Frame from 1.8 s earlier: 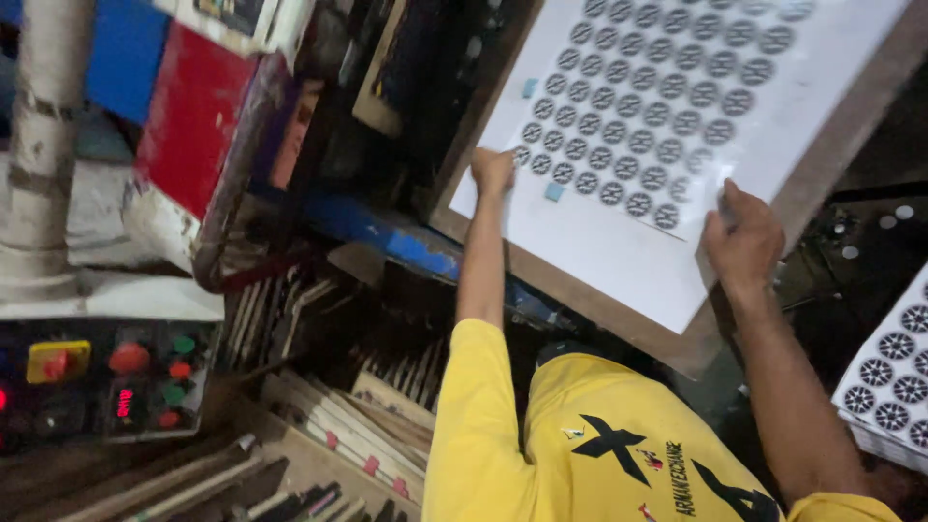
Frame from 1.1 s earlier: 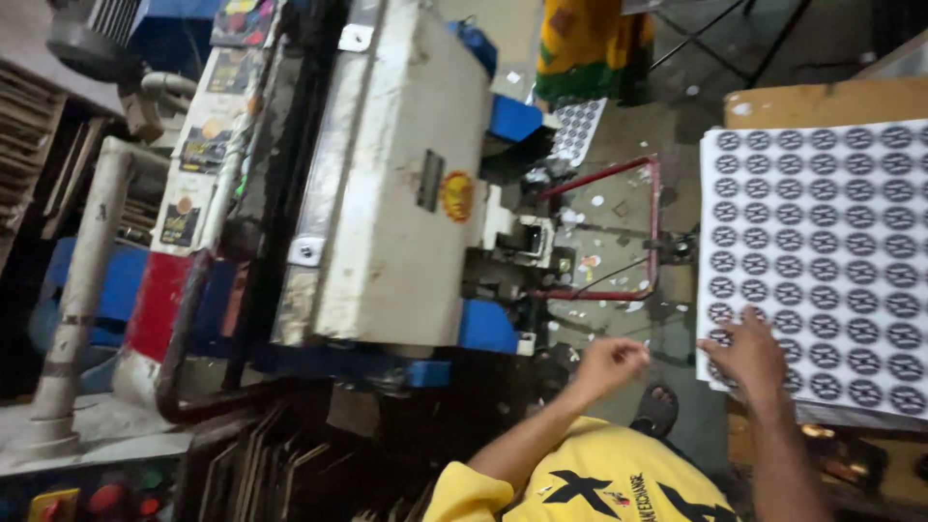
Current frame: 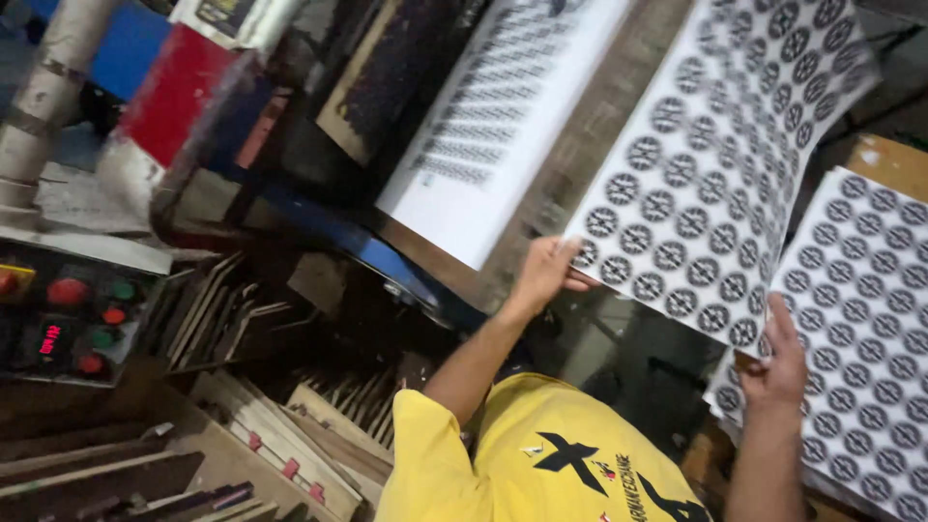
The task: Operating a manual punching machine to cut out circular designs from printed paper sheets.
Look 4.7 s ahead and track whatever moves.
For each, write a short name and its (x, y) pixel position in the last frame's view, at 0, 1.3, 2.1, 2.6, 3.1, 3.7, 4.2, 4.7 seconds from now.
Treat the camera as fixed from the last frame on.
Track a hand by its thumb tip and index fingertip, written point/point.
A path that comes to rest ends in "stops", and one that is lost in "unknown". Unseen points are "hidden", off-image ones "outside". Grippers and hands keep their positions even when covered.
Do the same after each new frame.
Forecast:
wheel-pattern printed sheet: (718, 167) hidden hidden (515, 113) hidden hidden hidden hidden
wheel-pattern printed sheet: (863, 341) (863, 341) (835, 332) (675, 180) (569, 137) hidden hidden hidden
wheel-pattern printed sheet: hidden hidden hidden (801, 341) (801, 341) (801, 341) (849, 322) (813, 316)
left hand: (581, 241)/(591, 248) (639, 350)/(642, 346) (735, 336)/(737, 329) (538, 211)/(544, 217) (462, 178)/(457, 186) (563, 263)/(566, 265) (683, 340)/(680, 344) (709, 317)/(714, 308)
right hand: (772, 322)/(771, 296) (681, 359)/(726, 346) (846, 470)/(871, 468) (735, 295)/(737, 276) (607, 227)/(610, 212) (683, 352)/(724, 326) (692, 345)/(714, 336) (825, 437)/(848, 425)

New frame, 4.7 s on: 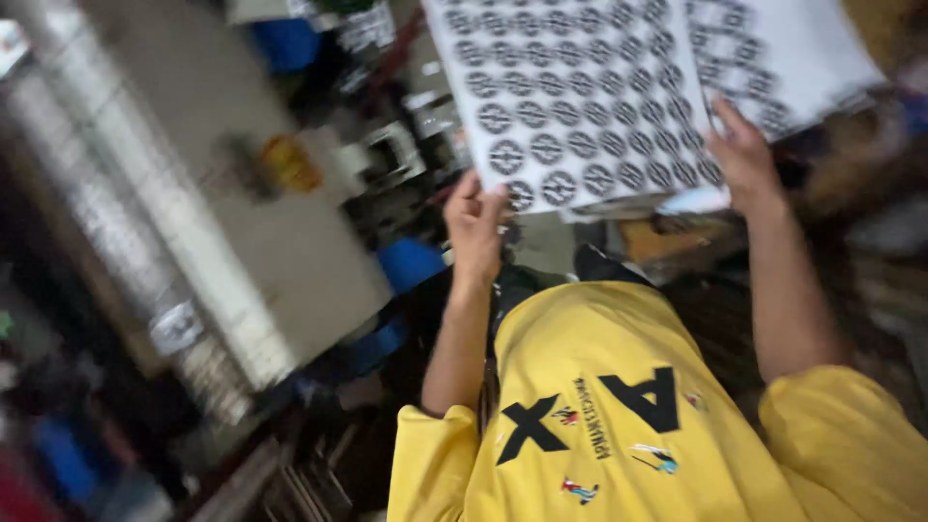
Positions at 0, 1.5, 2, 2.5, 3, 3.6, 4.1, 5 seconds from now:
wheel-pattern printed sheet: (732, 58) (732, 58) (632, 15) (553, 13) (299, 92) (201, 160) hidden hidden
wheel-pattern printed sheet: hidden hidden hidden outside outside outside outside (498, 87)
left hand: (499, 187)/(498, 171) (486, 224)/(493, 221) (569, 162)/(583, 163) (509, 154)/(512, 138) (311, 219)/(314, 223) (263, 284)/(255, 279) (492, 220)/(493, 212) (453, 192)/(458, 181)
right hand: (701, 133)/(712, 99) (576, 171)/(582, 110) (593, 155)/(593, 113) (692, 117)/(682, 88) (419, 132)/(411, 104) (473, 164)/(470, 140) (542, 192)/(552, 142) (633, 137)/(620, 110)

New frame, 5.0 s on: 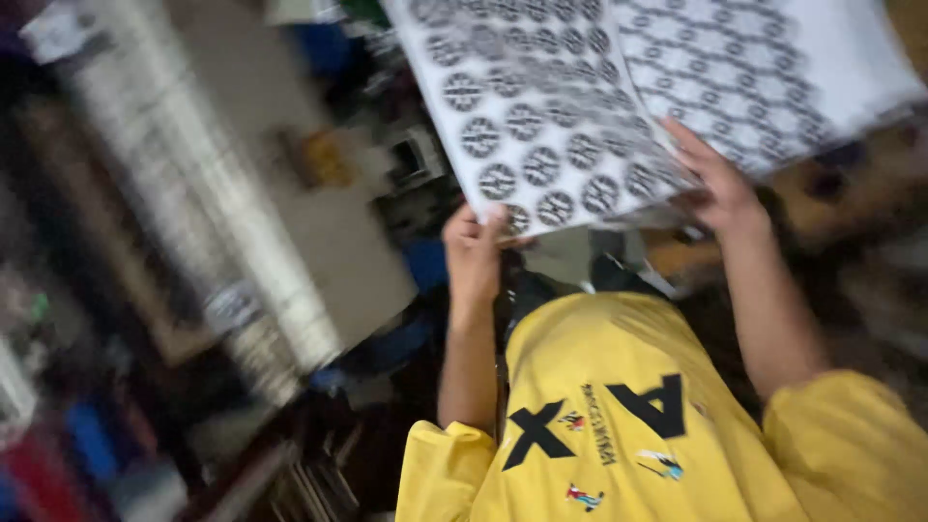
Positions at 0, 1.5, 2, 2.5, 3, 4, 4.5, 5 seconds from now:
wheel-pattern printed sheet: (718, 73) (718, 73) (807, 1) (470, 139) (237, 228) hidden hidden hidden
wheel-pattern printed sheet: hidden hidden hidden (678, 90) (678, 90) (678, 90) (627, 74) (512, 113)
left hand: (497, 207)/(503, 195) (499, 251)/(501, 242) (568, 195)/(573, 197) (467, 228)/(472, 214) (341, 236)/(348, 239) (506, 251)/(510, 245) (575, 187)/(580, 187) (432, 228)/(438, 213)
right hand: (685, 153)/(671, 125) (581, 207)/(590, 156) (597, 180)/(609, 134) (670, 164)/(669, 120) (439, 169)/(424, 139) (587, 212)/(600, 160) (637, 165)/(665, 123) (643, 159)/(635, 123)

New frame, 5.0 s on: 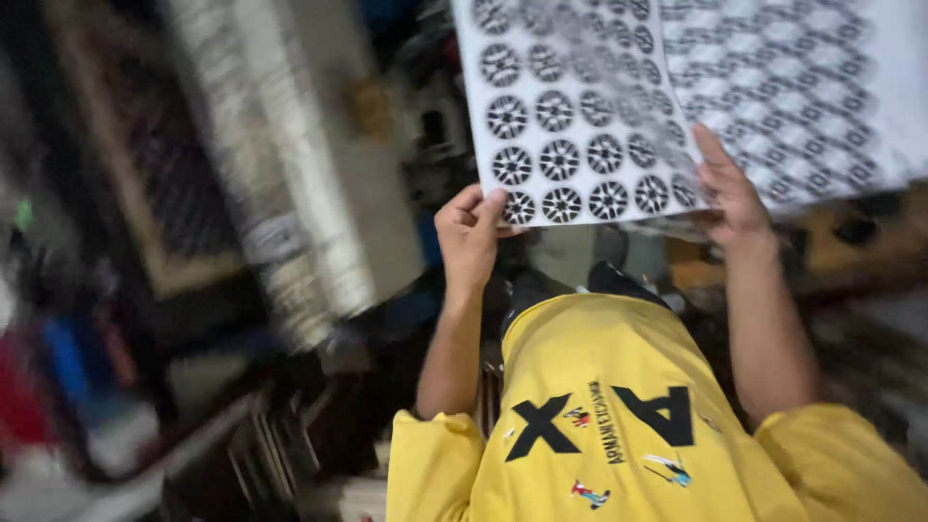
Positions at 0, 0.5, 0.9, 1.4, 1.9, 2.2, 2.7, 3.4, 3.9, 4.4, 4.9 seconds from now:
wheel-pattern printed sheet: (580, 94) (415, 116) (343, 149) hidden hidden hidden (295, 141) hidden hidden hidden hidden
wheel-pattern printed sheet: (776, 94) (776, 94) (776, 94) (776, 94) (776, 94) (695, 116) (626, 104) (353, 139) hidden hidden hidden
wheel-pattern printed sheet: hidden hidden hidden hidden hidden hidden (694, 129) (694, 129) (694, 129) (672, 101) (563, 119)
left hand: (493, 192)/(499, 178) (350, 207)/(355, 211) (288, 222)/(280, 224) (502, 209)/(498, 198) (589, 241)/(586, 224) (594, 213)/(603, 213) (516, 195)/(533, 196) (316, 239)/(314, 244) (516, 242)/(513, 230) (604, 201)/(610, 206) (518, 200)/(502, 171)
right hand: (701, 165)/(695, 129) (488, 159)/(484, 127) (498, 176)/(483, 163) (620, 214)/(647, 163) (605, 211)/(623, 171) (608, 205)/(618, 164) (749, 137)/(741, 107) (483, 159)/(467, 140) (601, 216)/(629, 162) (679, 190)/(710, 140) (689, 190)/(679, 160)

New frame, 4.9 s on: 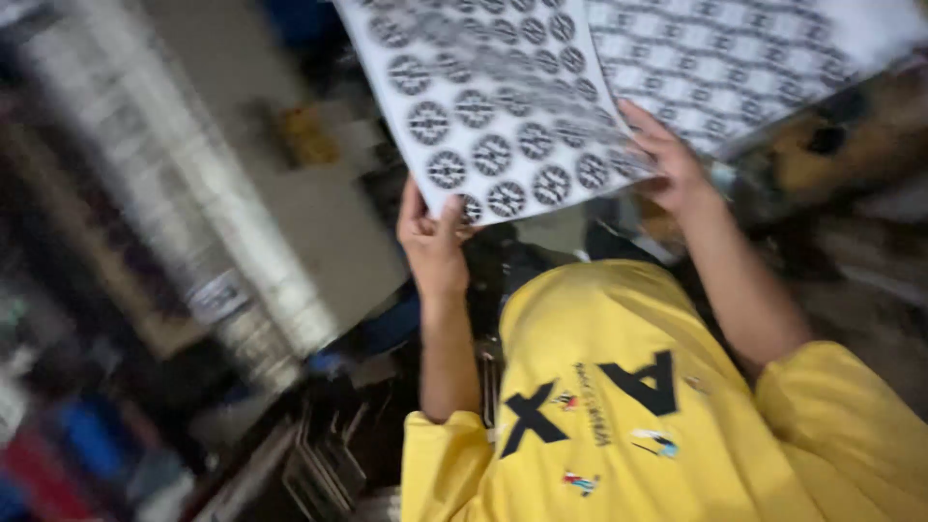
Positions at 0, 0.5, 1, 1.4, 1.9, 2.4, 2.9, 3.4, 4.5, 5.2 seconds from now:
wheel-pattern printed sheet: (493, 94) (359, 109) (293, 156) hidden hidden hidden hidden hidden hidden hidden
wheel-pattern printed sheet: (710, 65) (710, 65) (710, 65) (710, 65) (613, 33) (580, 68) (371, 101) (318, 158) hidden (225, 191)
wheel-pattern printed sheet: hidden hidden hidden hidden hidden (735, 55) (735, 55) (735, 55) (617, 30) (410, 103)
left hand: (449, 195)/(428, 169) (322, 216)/(325, 222) (286, 264)/(280, 264) (410, 237)/(412, 226) (581, 184)/(589, 190) (506, 162)/(505, 144) (327, 224)/(337, 228) (288, 260)/(293, 259) (550, 155)/(569, 161) (361, 223)/(382, 229)
right hand: (637, 136)/(624, 106) (423, 128)/(414, 93) (433, 162)/(419, 144) (588, 171)/(600, 108) (581, 168)/(583, 112) (720, 115)/(729, 71) (439, 130)/(426, 103) (429, 168)/(411, 157) (592, 154)/(591, 117) (563, 99)/(546, 74)

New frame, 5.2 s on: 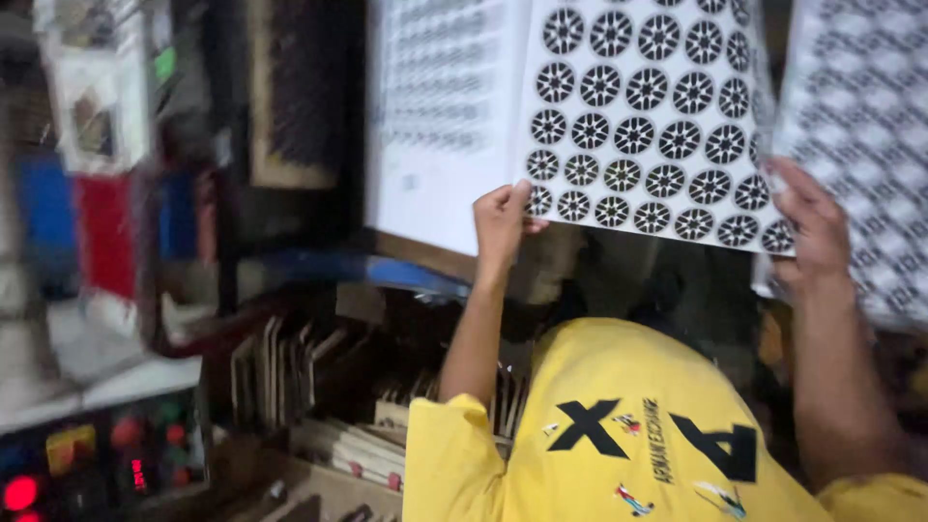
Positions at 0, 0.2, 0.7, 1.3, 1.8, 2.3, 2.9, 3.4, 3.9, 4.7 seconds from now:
wheel-pattern printed sheet: (652, 109) (586, 68) (489, 78) hidden hidden hidden hidden hidden hidden hidden
wheel-pattern printed sheet: (863, 145) (863, 145) (863, 145) (863, 145) (911, 173) (692, 122) (497, 94) (412, 36) hidden hidden
wheel-pattern printed sheet: hidden hidden hidden hidden hidden (840, 219) (840, 219) (840, 219) (840, 219) (809, 181)
left hand: (529, 181)/(538, 198) (477, 144)/(481, 155) (405, 158)/(397, 161) (677, 270)/(680, 265) (755, 223)/(756, 222) (562, 179)/(569, 180) (425, 142)/(423, 150) (526, 211)/(527, 203) (759, 306)/(763, 299) (726, 219)/(733, 204)
right hand: (783, 195)/(778, 163) (689, 135)/(696, 107) (614, 156)/(609, 133) (728, 251)/(763, 212) (835, 249)/(878, 226) (763, 217)/(758, 181) (586, 158)/(594, 127) (661, 210)/(684, 176) (713, 256)/(744, 212) (908, 282)/outside

